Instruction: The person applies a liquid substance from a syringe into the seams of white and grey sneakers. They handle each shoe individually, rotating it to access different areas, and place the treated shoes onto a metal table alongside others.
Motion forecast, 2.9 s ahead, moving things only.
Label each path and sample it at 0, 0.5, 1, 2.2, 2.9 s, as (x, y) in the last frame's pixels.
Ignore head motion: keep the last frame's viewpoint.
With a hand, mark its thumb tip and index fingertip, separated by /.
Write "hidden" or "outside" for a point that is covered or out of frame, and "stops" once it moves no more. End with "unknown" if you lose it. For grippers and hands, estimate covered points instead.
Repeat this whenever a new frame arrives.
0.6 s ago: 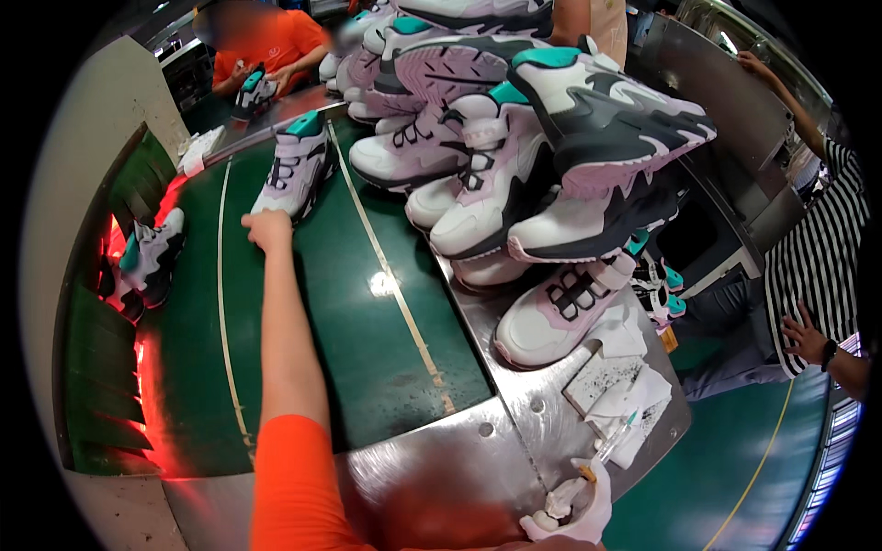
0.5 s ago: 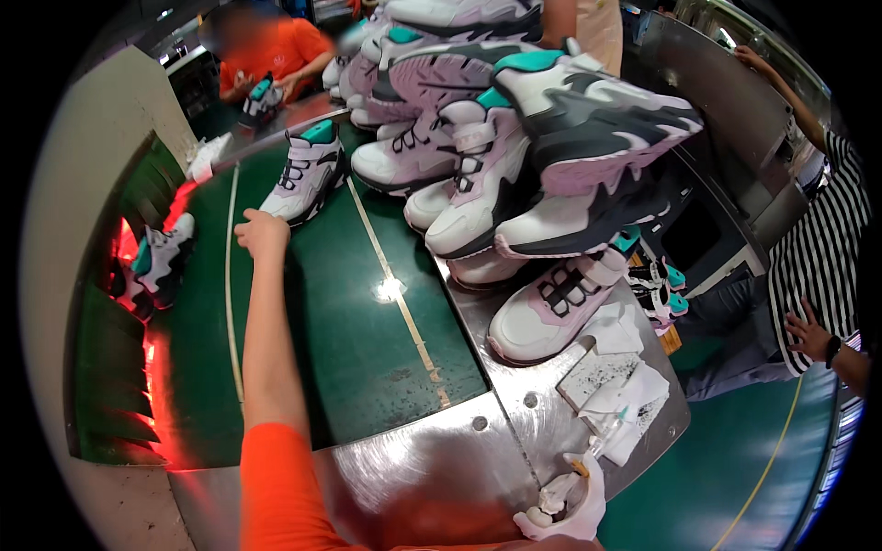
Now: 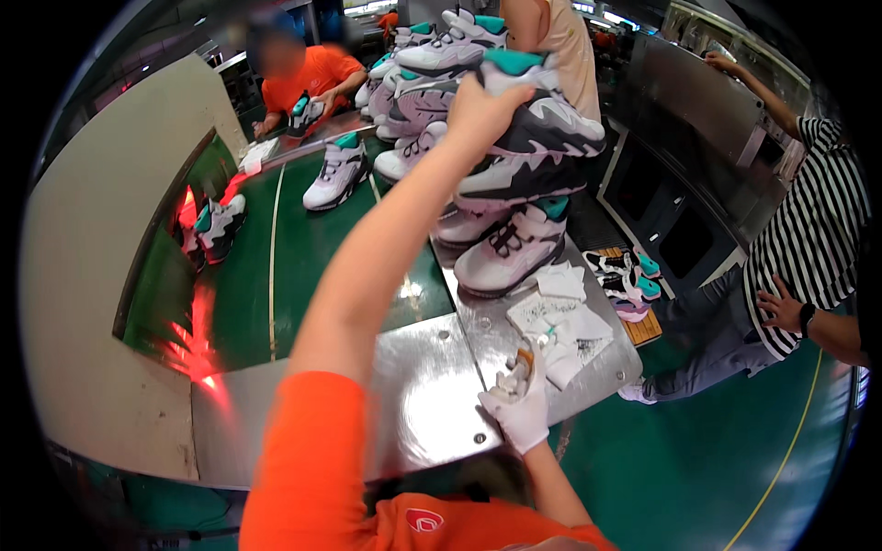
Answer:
white and grey sneaker: (537, 116) (361, 399) (360, 419) (351, 444) (359, 461)
clear syringe with teal tip: (536, 350) (547, 382) (560, 378) (455, 441) (463, 440)
left hand: (529, 89)/(492, 78) (320, 440)/(295, 391) (332, 452)/(328, 436) (329, 478)/(325, 472) (336, 501)/(341, 492)
right hand: (479, 398)/(527, 347) (525, 436)/(540, 382) (559, 434)/(558, 371) (523, 454)/(477, 441) (520, 456)/(482, 443)

